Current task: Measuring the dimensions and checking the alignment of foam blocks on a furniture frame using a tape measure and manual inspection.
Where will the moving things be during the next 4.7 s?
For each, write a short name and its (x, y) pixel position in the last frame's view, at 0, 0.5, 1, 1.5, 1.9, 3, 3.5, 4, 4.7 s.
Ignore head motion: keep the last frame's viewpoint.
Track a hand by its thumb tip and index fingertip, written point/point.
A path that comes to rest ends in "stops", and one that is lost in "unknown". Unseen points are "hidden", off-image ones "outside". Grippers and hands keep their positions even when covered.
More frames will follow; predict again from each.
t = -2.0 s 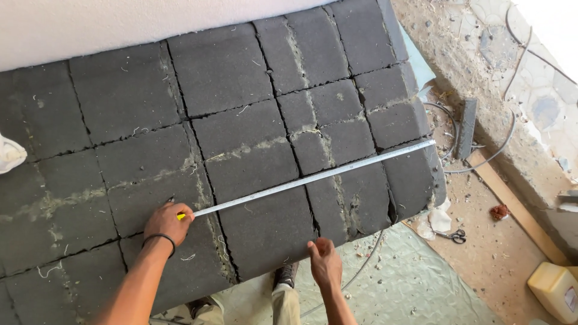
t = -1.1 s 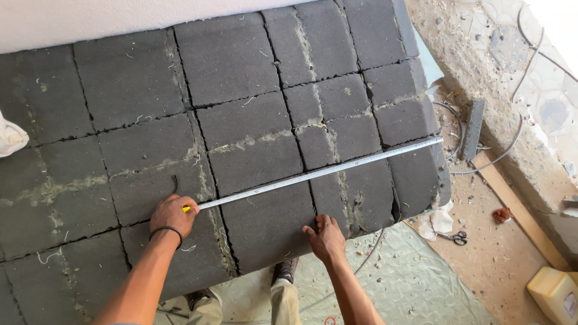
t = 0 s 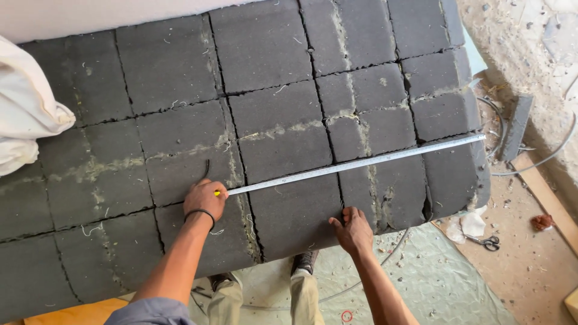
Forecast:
yellow tape measure: (218, 193) (218, 193) (217, 192) (217, 193) (218, 194) (237, 189) stops
left hand: (222, 195)/(224, 198) (222, 195)/(224, 198) (222, 195)/(224, 198) (222, 195)/(223, 199) (223, 195)/(223, 199) (242, 192)/(241, 196) (248, 192)/(248, 196) (250, 192)/(248, 194) (245, 192)/(242, 193)
right hand: (331, 220)/(343, 214) (329, 218)/(343, 215) (330, 218)/(343, 215) (330, 218)/(343, 216) (330, 218)/(343, 216) (330, 217)/(343, 215) (341, 206)/(353, 205) (359, 185)/(388, 156) (358, 195)/(390, 157)

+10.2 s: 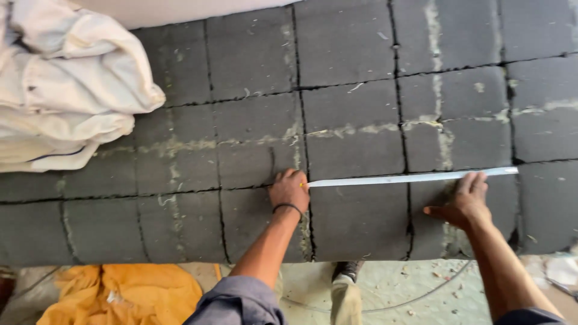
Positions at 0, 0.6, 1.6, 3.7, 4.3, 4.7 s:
yellow tape measure: (302, 186) (288, 202) (209, 282) (63, 235) hidden hidden
left hand: (305, 186)/(303, 189) (293, 199)/(293, 205) (203, 258)/(214, 253) (32, 230)/(53, 225) outside (8, 214)/(7, 204)
right hand: (423, 211)/(474, 175) (419, 209)/(471, 187) (190, 264)/(202, 257) unknown

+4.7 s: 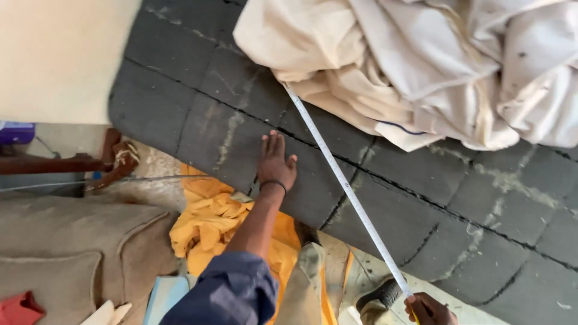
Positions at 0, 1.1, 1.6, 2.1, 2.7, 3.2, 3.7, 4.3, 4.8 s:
left hand: (293, 151)/(283, 134) (470, 268)/(459, 231) (536, 308)/(540, 269) outside outside outside outside outside outside

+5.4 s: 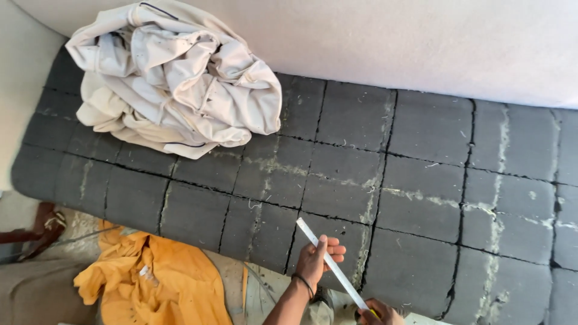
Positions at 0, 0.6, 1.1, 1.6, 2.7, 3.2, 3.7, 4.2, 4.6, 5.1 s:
yellow tape measure: (372, 314) (351, 289) (328, 276) (350, 301) (365, 292) (373, 276) (390, 282) (409, 290) (428, 299) (456, 267)
left hand: (323, 234)/(336, 239) (337, 262)/(353, 276) (313, 246)/(330, 257) (358, 276)/(350, 282) (364, 271)/(377, 273) (372, 258)/(376, 255) (394, 268)/(397, 264) (420, 280)/(412, 264) (440, 289)/(430, 274) (472, 274)/(462, 266)
right hand: (358, 304)/(358, 313) (352, 289)/(352, 288) (363, 314)/(356, 321) (350, 304)/(357, 299) (367, 287)/(361, 276) (383, 266)/(375, 270) (406, 278)/(399, 273) (427, 291)/(422, 277) (451, 297)/(445, 290) (501, 284)/(500, 287)

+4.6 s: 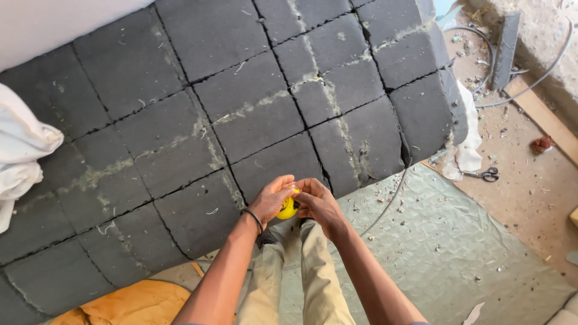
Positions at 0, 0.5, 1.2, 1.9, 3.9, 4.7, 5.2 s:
yellow tape measure: (287, 206) (298, 159) (296, 100) (298, 101) (404, 57) (403, 194) (403, 202)
left hand: (297, 188)/(292, 176) (316, 155)/(311, 152) (305, 100)/(301, 108) (305, 98)/(297, 108) unknown
right hand: (292, 196)/(293, 190) (337, 148)/(340, 151) (410, 107)/(454, 82) (409, 109)/(451, 83) (397, 43)/(397, 62) (361, 74)/(362, 81) (356, 79)/(378, 81)

